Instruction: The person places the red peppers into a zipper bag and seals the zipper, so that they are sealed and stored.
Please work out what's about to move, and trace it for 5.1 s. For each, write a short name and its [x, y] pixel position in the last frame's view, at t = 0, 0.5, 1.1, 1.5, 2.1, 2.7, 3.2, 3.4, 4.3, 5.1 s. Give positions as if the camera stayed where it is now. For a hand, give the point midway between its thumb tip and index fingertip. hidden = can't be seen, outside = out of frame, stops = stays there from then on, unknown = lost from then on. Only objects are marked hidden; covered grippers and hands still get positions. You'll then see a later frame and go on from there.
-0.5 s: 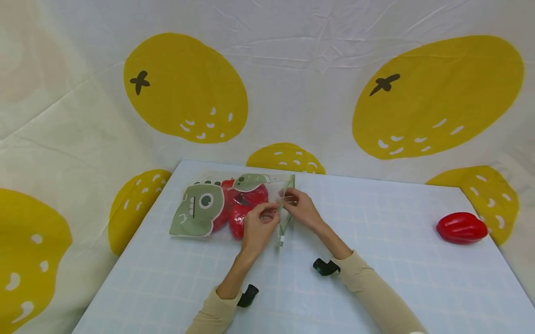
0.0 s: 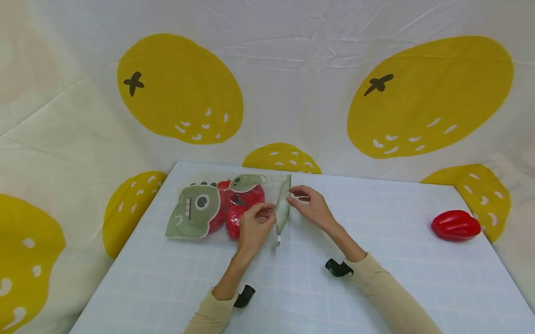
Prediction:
red bell pepper: [456, 225] [456, 225] [456, 225] [456, 225] [456, 225] [456, 225] [456, 225] [456, 225] [455, 224] [439, 220]
right hand: [288, 196] [306, 197] [332, 200] [347, 202] [378, 203] [413, 206] [444, 209] [456, 213] [476, 225] [457, 220]

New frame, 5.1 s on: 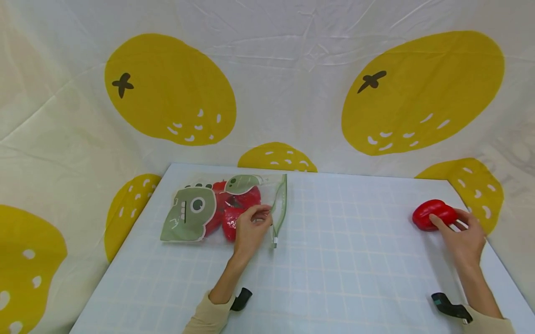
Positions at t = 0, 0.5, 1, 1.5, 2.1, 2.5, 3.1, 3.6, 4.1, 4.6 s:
red bell pepper: [435, 215] [419, 212] [405, 209] [388, 207] [364, 205] [351, 203] [330, 201] [313, 199] [297, 198] [285, 200]
right hand: [452, 215] [436, 210] [420, 207] [401, 203] [374, 201] [359, 200] [337, 198] [319, 196] [301, 194] [289, 195]

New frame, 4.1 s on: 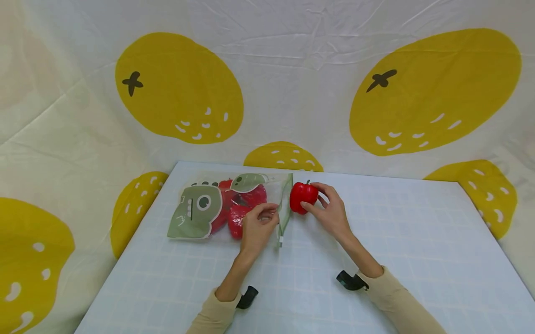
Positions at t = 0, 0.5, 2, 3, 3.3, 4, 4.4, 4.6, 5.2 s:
red bell pepper: [303, 198] [291, 199] [270, 196] [263, 196] [259, 196] stops
left hand: [278, 211] [278, 211] [279, 210] [280, 210] [281, 211] [282, 214] [284, 218] [282, 224] [273, 239]
right hand: [308, 194] [295, 195] [278, 195] [274, 197] [267, 193] [282, 199] [290, 199] [294, 201] [299, 217]

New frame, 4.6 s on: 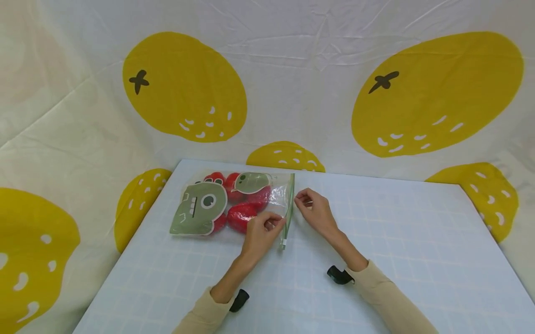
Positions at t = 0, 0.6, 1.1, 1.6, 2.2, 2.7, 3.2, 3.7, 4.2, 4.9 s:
left hand: [284, 223] [275, 237] [274, 250] [284, 253] stops
right hand: [295, 200] [300, 216] [296, 230] [288, 240] [283, 244] [286, 241] [286, 232] [287, 223] [288, 213] [288, 203]

